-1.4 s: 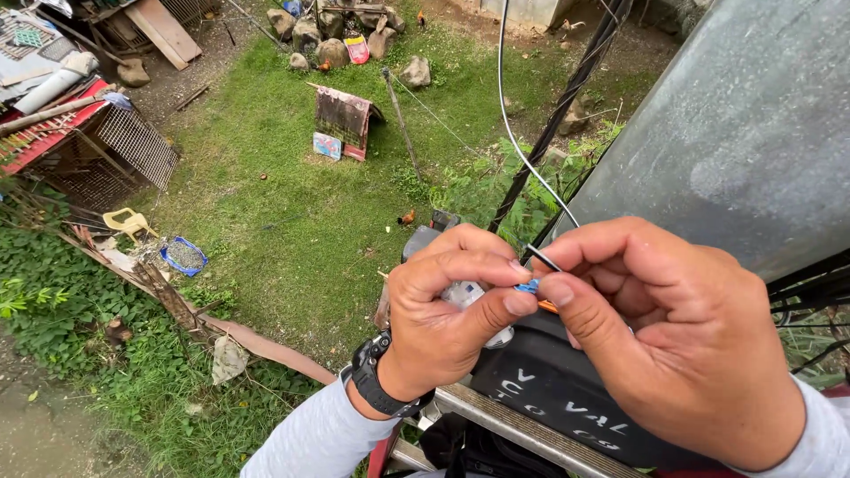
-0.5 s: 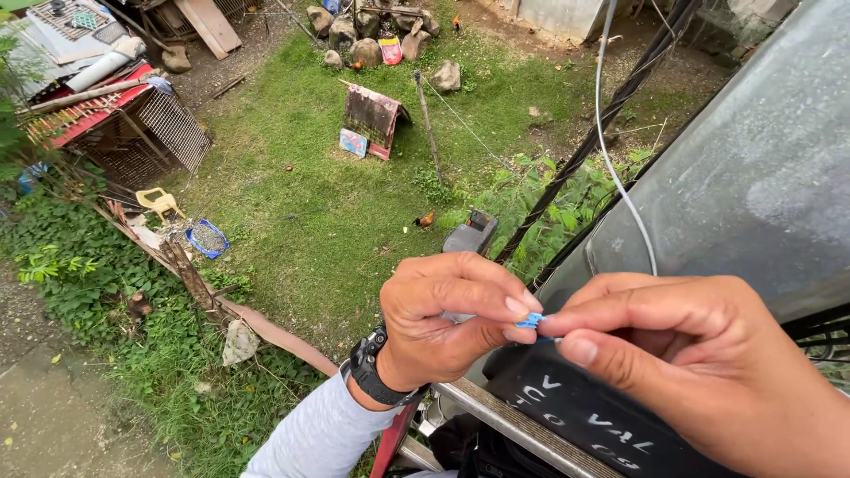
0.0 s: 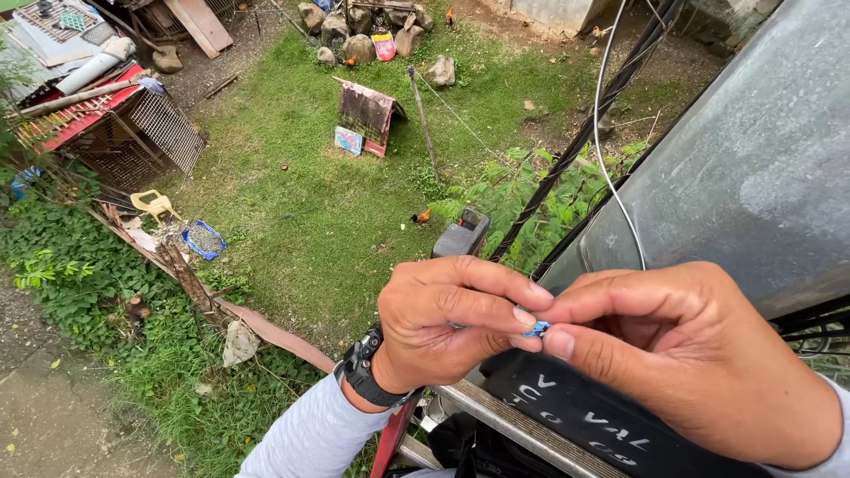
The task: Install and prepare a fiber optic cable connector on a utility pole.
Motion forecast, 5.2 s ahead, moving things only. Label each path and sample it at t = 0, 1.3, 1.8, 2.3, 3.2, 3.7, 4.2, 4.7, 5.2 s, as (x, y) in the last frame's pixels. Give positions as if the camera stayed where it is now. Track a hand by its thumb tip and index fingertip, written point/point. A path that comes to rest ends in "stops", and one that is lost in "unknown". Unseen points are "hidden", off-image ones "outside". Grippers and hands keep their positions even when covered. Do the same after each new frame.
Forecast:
small blue connector clip: (537, 329) (546, 334) (546, 323) (546, 316) (546, 313) (549, 326) (552, 321) (551, 322) (545, 331)
thin fiber optic cable: (614, 193) (611, 184) (617, 175) (607, 168) (607, 168) (608, 170) (610, 167) (608, 166) (600, 161)
left hand: (531, 336)/(524, 319) (543, 345)/(529, 331) (539, 334)/(533, 314) (537, 325)/(531, 321) (541, 324)/(535, 298) (542, 333)/(538, 314) (543, 330)/(539, 310) (541, 330)/(538, 309) (535, 340)/(532, 316)
right hand: (565, 345)/(544, 328) (569, 348)/(548, 333) (571, 337)/(552, 330) (567, 329)/(552, 315) (569, 326)/(549, 316) (574, 339)/(571, 329) (570, 336)/(572, 324) (575, 331)/(573, 320) (570, 336)/(560, 337)

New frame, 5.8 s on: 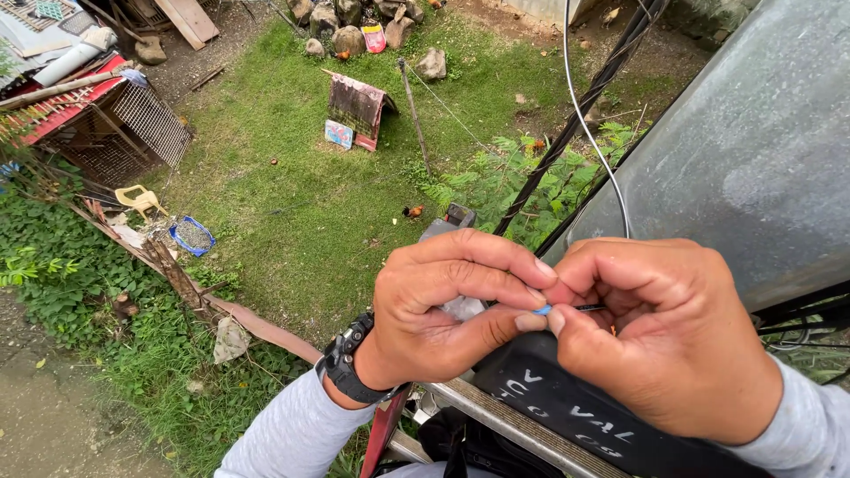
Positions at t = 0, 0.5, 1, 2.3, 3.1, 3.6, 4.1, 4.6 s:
small blue connector clip: (542, 311) (518, 278) (532, 279) (618, 202) (702, 139) (504, 196) (506, 188) hidden
thin fiber optic cable: (600, 157) (595, 161) (611, 167) hidden (609, 126) (656, 68) (681, 66) (633, 76)
long blue fiber holder: hidden hidden hidden hidden (712, 380) (490, 179) (516, 185) (529, 214)
white alcohol pad packet: (462, 308) (446, 285) (429, 278) hidden hidden (472, 269) (486, 271) (487, 271)
left hand: (542, 321)/(534, 301) (511, 295)/(507, 258) (440, 277)/(438, 217) (691, 448)/(711, 416) (649, 351)/(660, 340) (484, 200)/(482, 153) (506, 210)/(504, 168) (520, 231)/(517, 207)
right hand: (557, 322)/(556, 318) (551, 298)/(539, 294) (564, 295)/(547, 287) (672, 238)/(654, 229) (742, 156)/(705, 134) (560, 216)/(580, 201) (567, 222)/(575, 210) (550, 235)/(552, 195)

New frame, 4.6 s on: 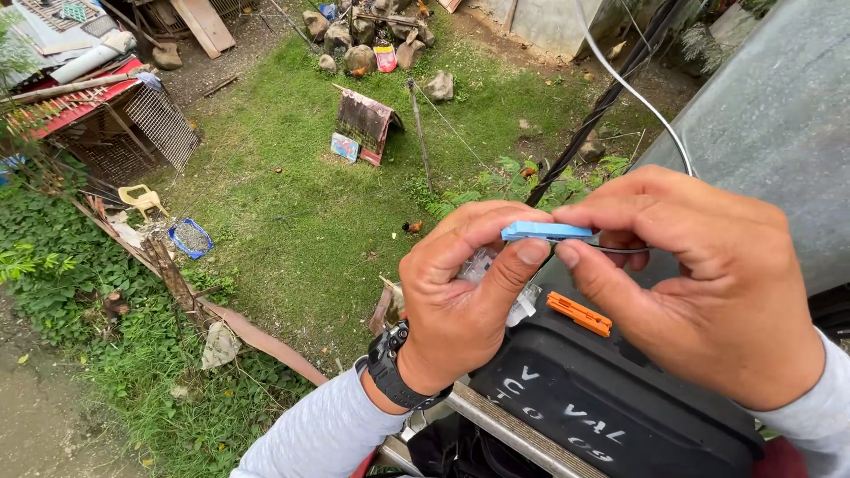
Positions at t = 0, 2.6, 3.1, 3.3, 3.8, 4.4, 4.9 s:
thin fiber optic cable: (651, 109) hidden hidden hidden (607, 136) (659, 111) (621, 71)
long blue fiber holder: (547, 232) hidden hidden hidden (637, 205) (549, 222) (571, 208)
metal fiber cleaver: hidden hidden hidden (500, 473) (503, 302) (530, 246) (484, 238)
white alcohol pad packet: (505, 285) hidden hidden hidden (448, 337) (529, 309) hidden
left hand: (539, 248)/(535, 226) (470, 438)/(468, 432) (487, 458)/(491, 441) outside/(493, 443) (488, 343)/(480, 267) (479, 204)/(537, 180) (413, 171)/(519, 167)

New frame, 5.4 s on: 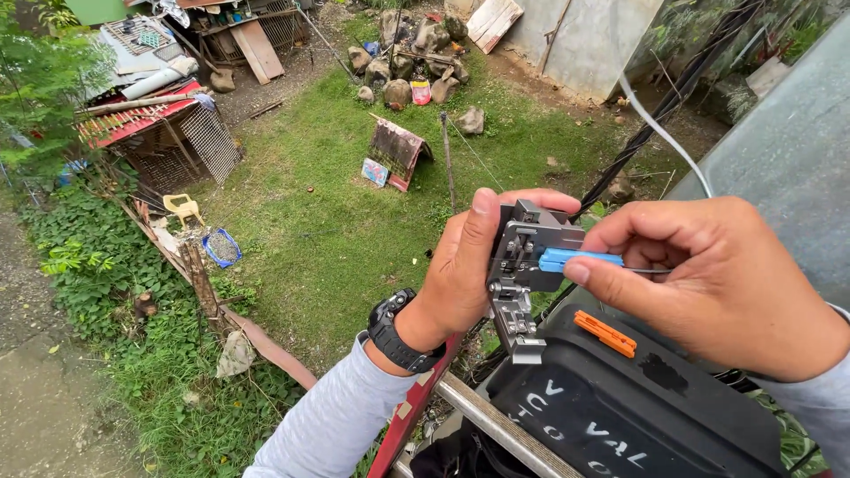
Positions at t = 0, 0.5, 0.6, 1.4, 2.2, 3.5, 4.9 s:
thin fiber optic cable: (653, 123) (610, 127) (617, 124) (607, 136) (598, 139) stops
long blue fiber holder: (579, 262) (584, 253) (589, 251) (607, 265) (602, 270) (600, 268) (605, 261)
metal fiber cleaver: (531, 255) (543, 247) (546, 246) (558, 263) (554, 265) (556, 261) (559, 250)
white alcohol pad packet: hidden hidden (497, 276) (482, 297) (499, 292) (495, 274) (498, 265)
left hand: (481, 188)/(568, 201) (480, 194)/(545, 195) (453, 205)/(523, 190) (517, 309)/(529, 199) (524, 294)/(544, 204) (548, 264)/(549, 216) (556, 257)/(553, 195)
right hand: (595, 278)/(595, 261) (582, 269)/(578, 240) (583, 264)/(582, 238) (607, 276)/(596, 243) (603, 287)/(602, 248) (596, 282)/(590, 252) (596, 270)/(596, 244)

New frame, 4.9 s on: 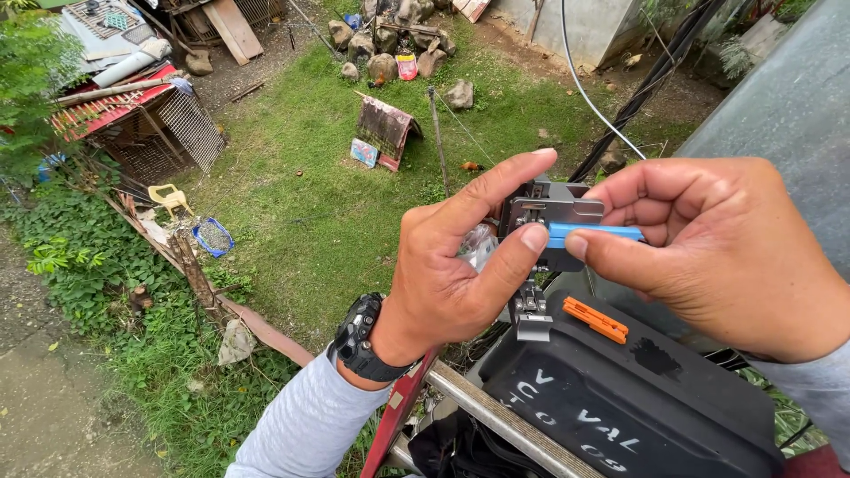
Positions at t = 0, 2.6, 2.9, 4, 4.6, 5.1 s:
thin fiber optic cable: (588, 102) hidden hidden hidden hidden (575, 227)
long blue fiber holder: (595, 235) hidden (596, 200) (546, 443) hidden hidden
left hand: (540, 234)/(535, 165) (490, 463)/(487, 445) outside (530, 439)/(555, 436) outside (503, 463)/(495, 458)

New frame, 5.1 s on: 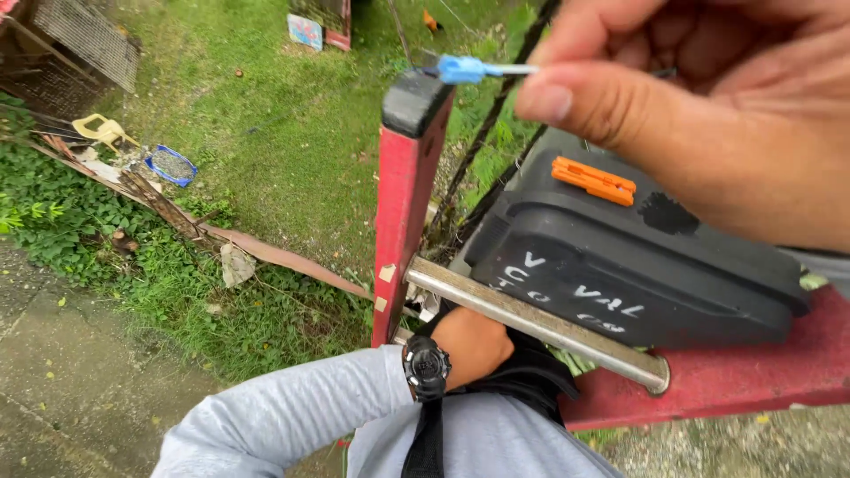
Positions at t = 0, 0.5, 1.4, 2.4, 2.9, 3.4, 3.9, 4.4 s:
small blue connector clip: (461, 68) (464, 75) (498, 45) outside outside (650, 65) outside outside
thin fiber optic cable: (511, 69) outside outside outside outside outside outside outside
white alcohol pad packet: hidden (351, 231) (409, 121) (527, 50) (492, 42) (483, 36) (502, 43) (479, 129)
left hand: (490, 352)/(483, 349) (434, 196)/(399, 125) (311, 49)/(376, 64) (291, 205)/(262, 166) (302, 152)/(276, 124) (454, 39)/(438, 0) (440, 17)/outside (464, 82)/(473, 60)
right hand: (542, 76)/(561, 66) (527, 98)/(534, 85) (460, 150)/(463, 102) outside outside (487, 82)/outside (534, 11)/(517, 23) outside

